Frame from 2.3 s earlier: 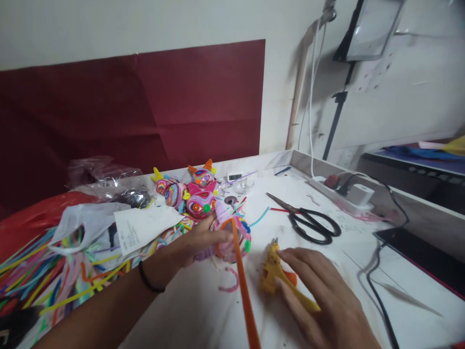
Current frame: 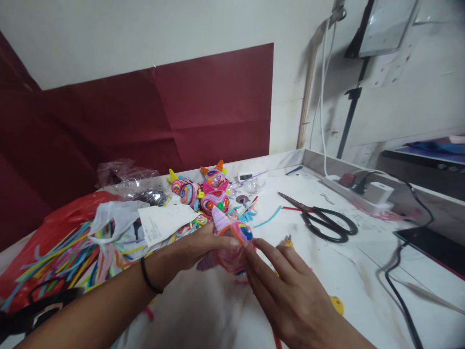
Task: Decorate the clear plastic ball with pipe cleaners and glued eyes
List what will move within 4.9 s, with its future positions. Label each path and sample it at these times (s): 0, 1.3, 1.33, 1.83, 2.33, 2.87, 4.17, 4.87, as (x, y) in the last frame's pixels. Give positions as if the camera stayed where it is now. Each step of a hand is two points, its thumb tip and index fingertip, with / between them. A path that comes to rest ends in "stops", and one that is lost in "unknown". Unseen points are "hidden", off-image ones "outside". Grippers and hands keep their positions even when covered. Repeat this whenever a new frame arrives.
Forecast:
clear plastic ball decorated with pipe cleaners: (232, 247) (237, 238) (238, 238) (242, 237) (244, 238) (242, 238) (253, 244) (247, 244)
long orange pipe cleaner: (243, 244) (256, 247) (257, 247) (260, 244) (261, 246) (284, 279) (277, 285) (264, 282)
left hand: (241, 245)/(247, 234) (245, 233)/(244, 227) (245, 233)/(245, 227) (250, 233)/(250, 231) (255, 242)/(253, 238) (252, 236)/(245, 235) (260, 252)/(262, 237) (256, 252)/(259, 242)
right hand: (256, 276)/(243, 263) (269, 266)/(254, 252) (269, 265)/(254, 251) (268, 257)/(254, 242) (270, 258)/(255, 247) (270, 258)/(264, 251) (268, 252)/(259, 215) (260, 252)/(251, 218)

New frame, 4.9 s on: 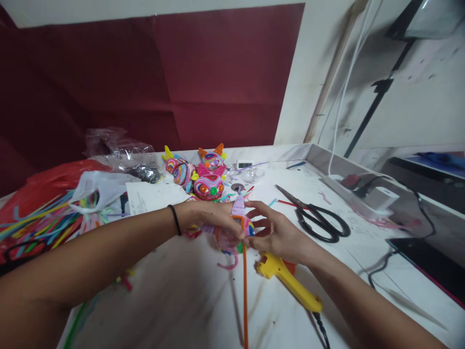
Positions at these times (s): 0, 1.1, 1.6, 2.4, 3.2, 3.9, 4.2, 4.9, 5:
long orange pipe cleaner: (245, 271) (243, 273) (244, 275) (243, 275) (242, 251) (245, 242) stops
left hand: (242, 242)/(246, 232) (240, 244)/(241, 239) (241, 243)/(245, 232) (238, 227)/(236, 194) (233, 268)/(235, 267) (232, 253)/(235, 257) (229, 247)/(231, 253) (225, 248)/(225, 256) (225, 247)/(226, 256)

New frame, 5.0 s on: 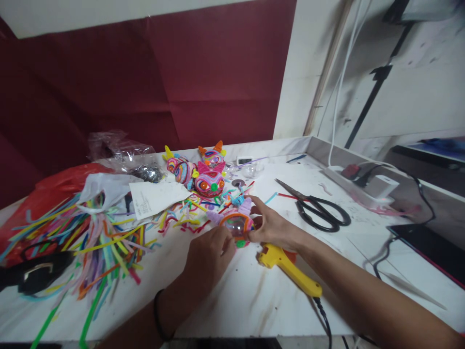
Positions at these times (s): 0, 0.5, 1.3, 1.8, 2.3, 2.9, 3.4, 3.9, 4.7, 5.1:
long orange pipe cleaner: (244, 235) (244, 234) (243, 232) (243, 232) (242, 233) (242, 231) (242, 229) (242, 227) stops
left hand: (226, 239)/(228, 247) (227, 240)/(228, 248) (224, 239)/(228, 250) (226, 240)/(228, 245) (229, 241)/(227, 241) (231, 238)/(231, 217) (230, 238)/(237, 218) (229, 237)/(236, 217) (230, 235)/(235, 216) (232, 230)/(236, 213)
right hand: (244, 237)/(242, 199) (244, 237)/(243, 198) (244, 237)/(242, 199) (244, 236)/(242, 198) (243, 237)/(242, 198) (242, 237)/(242, 199) (241, 237)/(242, 197) (242, 237)/(242, 196) (254, 215)/(254, 189) (264, 223)/(258, 222)

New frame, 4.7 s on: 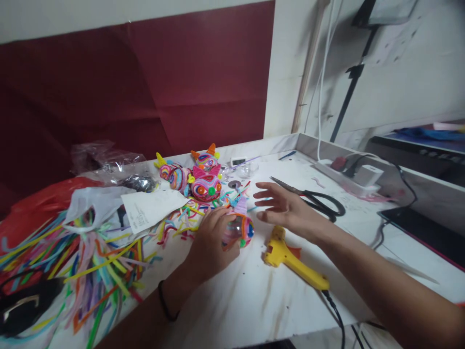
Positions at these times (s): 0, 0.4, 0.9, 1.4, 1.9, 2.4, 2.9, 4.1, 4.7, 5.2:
long orange pipe cleaner: (244, 229) (244, 226) (244, 223) (244, 221) (243, 221) (244, 220) (244, 218) stops
yellow hot glue gun: (290, 260) (290, 260) (290, 260) (290, 260) (290, 260) (290, 260) (290, 260) (290, 260) (277, 248) hidden
left hand: (234, 239)/(237, 219) (235, 233)/(238, 216) (236, 230)/(238, 213) stops
right hand: (257, 216)/(254, 190) (268, 223)/(261, 223) (256, 253)/(242, 237) (257, 253)/(242, 236) (259, 253)/(242, 235) (260, 253)/(242, 234) (263, 246)/(251, 231) (286, 258)/(275, 240) (280, 257)/(273, 239) (257, 240)/(242, 227)

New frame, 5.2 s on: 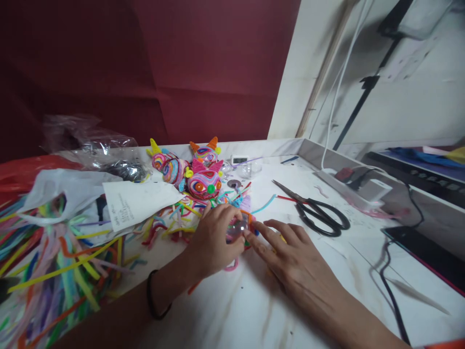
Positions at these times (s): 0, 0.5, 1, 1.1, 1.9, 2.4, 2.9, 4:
left hand: (236, 235)/(242, 225) (237, 234)/(244, 224) (234, 235)/(240, 237) (234, 235)/(242, 238) (229, 242)/(246, 238) (230, 238)/(248, 237) (230, 235)/(246, 236) (227, 237)/(243, 238)
right hand: (263, 252)/(246, 235) (269, 251)/(250, 236) (269, 250)/(249, 235) (270, 249)/(250, 235) (270, 249)/(249, 232) (269, 248)/(250, 230) (267, 249)/(251, 232) (315, 278)/(293, 254)

